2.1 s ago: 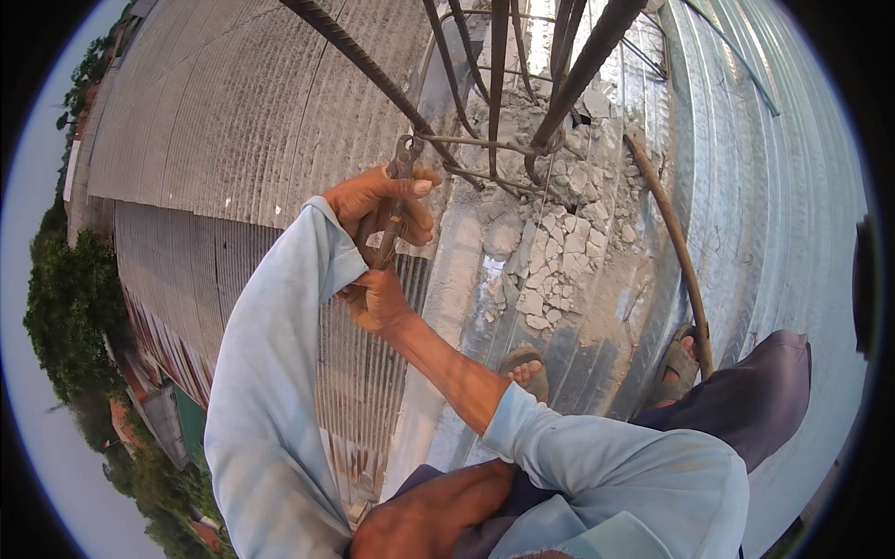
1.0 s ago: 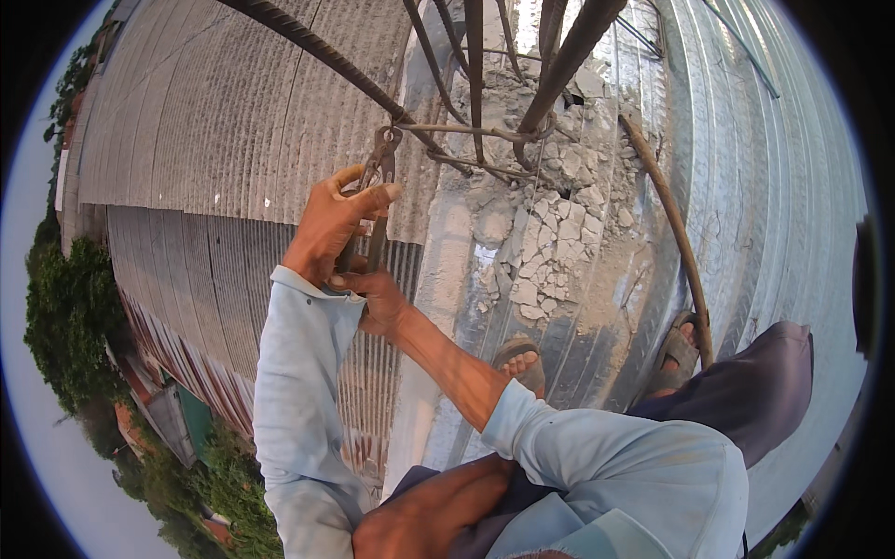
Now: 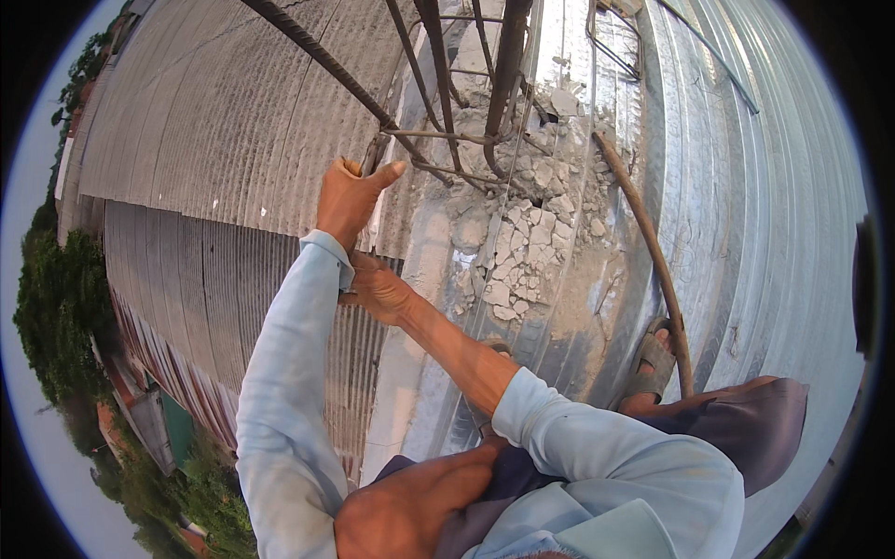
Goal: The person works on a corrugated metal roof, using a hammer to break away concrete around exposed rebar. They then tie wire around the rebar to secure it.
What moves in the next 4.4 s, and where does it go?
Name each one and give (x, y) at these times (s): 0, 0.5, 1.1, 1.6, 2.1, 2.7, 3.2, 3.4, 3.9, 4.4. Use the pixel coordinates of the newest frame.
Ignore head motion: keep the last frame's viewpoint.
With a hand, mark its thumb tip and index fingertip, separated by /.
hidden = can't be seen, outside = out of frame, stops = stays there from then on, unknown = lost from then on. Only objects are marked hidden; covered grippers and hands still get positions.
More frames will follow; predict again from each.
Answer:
long-handled metal pincers: (372, 159) (382, 210) (396, 216) (573, 229) (603, 280) stops
thin tie wire: hidden hidden (360, 188) (442, 213) (467, 200) (429, 229) (432, 233) (430, 246) (426, 244) (320, 232)
left hand: (400, 167)/(372, 178) (380, 180)/(371, 174) (377, 189)/(381, 183) (441, 212)/(450, 213) (459, 199)/(475, 200) (417, 212)/(428, 213) (408, 214)/(421, 211) (403, 219)/(417, 216) (375, 222)/(387, 219) (321, 228)/(333, 224)
right hand: (340, 265)/(330, 263) (370, 261)/(354, 257) (412, 258)/(411, 239) (578, 248)/(581, 263) (602, 230)/(603, 233) (467, 243)/(470, 234) (462, 236)/(464, 228) (451, 246)/(452, 246) (477, 237)/(469, 234) (568, 224)/(571, 227)

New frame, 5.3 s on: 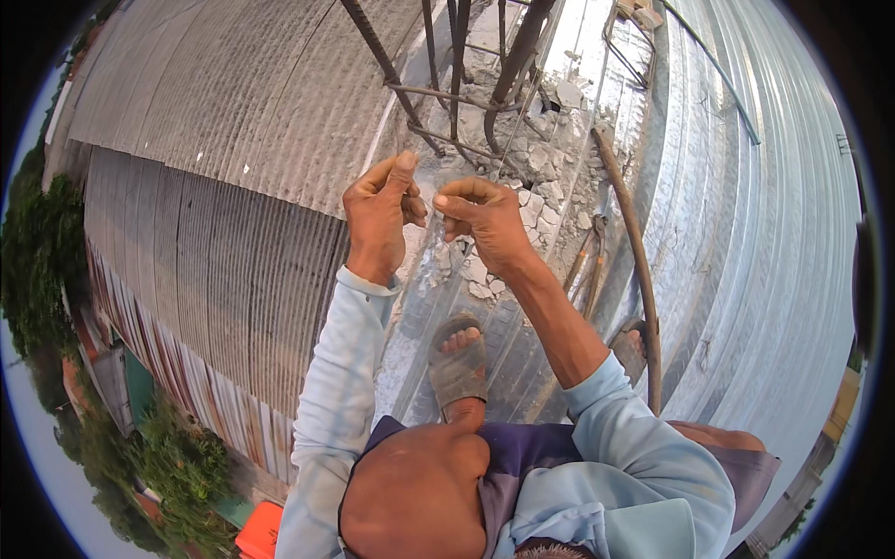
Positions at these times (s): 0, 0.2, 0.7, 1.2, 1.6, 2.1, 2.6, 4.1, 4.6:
thin tie wire: (424, 198) (429, 201) (445, 204) (449, 209) (440, 218) (422, 209) (426, 210) (446, 183) (448, 176)
left hand: (409, 159)/(420, 166) (425, 162)/(431, 175) (431, 167)/(427, 172) (428, 166)/(427, 163) (414, 164)/(414, 165) (385, 158)/(392, 164) (368, 173)/(380, 175) (395, 135)/(417, 138) (401, 137)/(424, 147)
right hand: (439, 200)/(438, 202) (442, 212)/(439, 205) (458, 212)/(460, 204) (470, 228)/(468, 227) (463, 234)/(469, 236) (476, 240)/(473, 225) (498, 213)/(498, 223) (472, 191)/(459, 198) (478, 181)/(458, 192)

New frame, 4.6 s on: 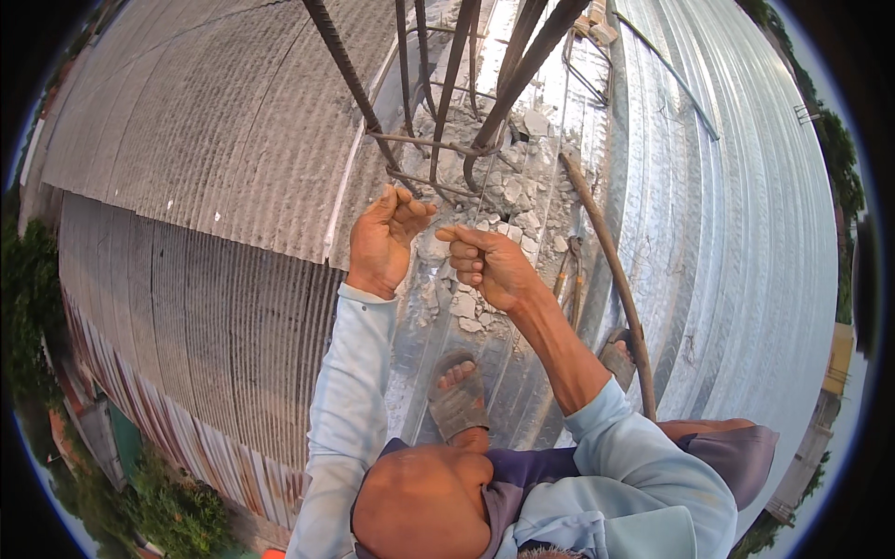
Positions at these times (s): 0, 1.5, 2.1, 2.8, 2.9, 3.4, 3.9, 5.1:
thin tie wire: (432, 224) (472, 195) (449, 201) (431, 197) (433, 198) (455, 250) (477, 226) (424, 175)
left hand: (385, 189)/(407, 197) outside outside outside outside outside outside (390, 156)/(399, 149)
right hand: (461, 226)/(442, 238) (513, 209)/(518, 197) (478, 203)/(489, 189) (473, 204)/(483, 193) (474, 204)/(482, 192) (502, 270)/(497, 252) (491, 227)/(495, 228) (455, 168)/(447, 160)

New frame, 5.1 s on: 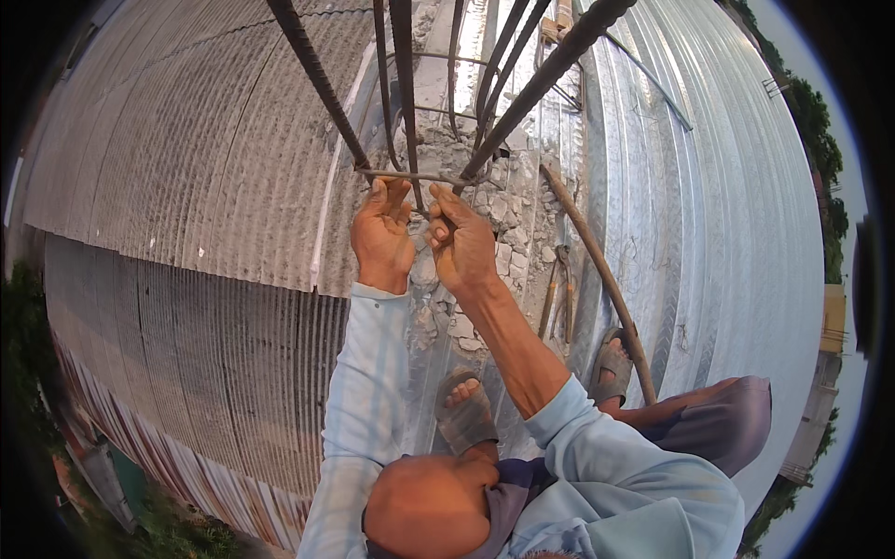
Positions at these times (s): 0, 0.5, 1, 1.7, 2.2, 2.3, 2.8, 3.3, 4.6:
thin tie wire: (415, 203) (409, 201) (438, 181) (409, 169) (401, 172) (412, 170) (410, 184) (411, 189) (413, 180)
left hand: (379, 185)/(387, 177) (384, 211)/(389, 201) (432, 165)/(432, 156) (402, 168)/(411, 113) (388, 154)/(394, 145) (391, 160)/(393, 153) (399, 176)/(389, 169) (396, 183)/(403, 181) (405, 187)/(400, 198)
right hand: (447, 194)/(437, 186) (426, 188)/(422, 184) (413, 190)/(413, 193) (414, 169)/(407, 188) (416, 170)/(409, 187) (419, 172)/(414, 188) (420, 183)/(413, 187) (404, 193)/(410, 194) (410, 183)/(399, 184)

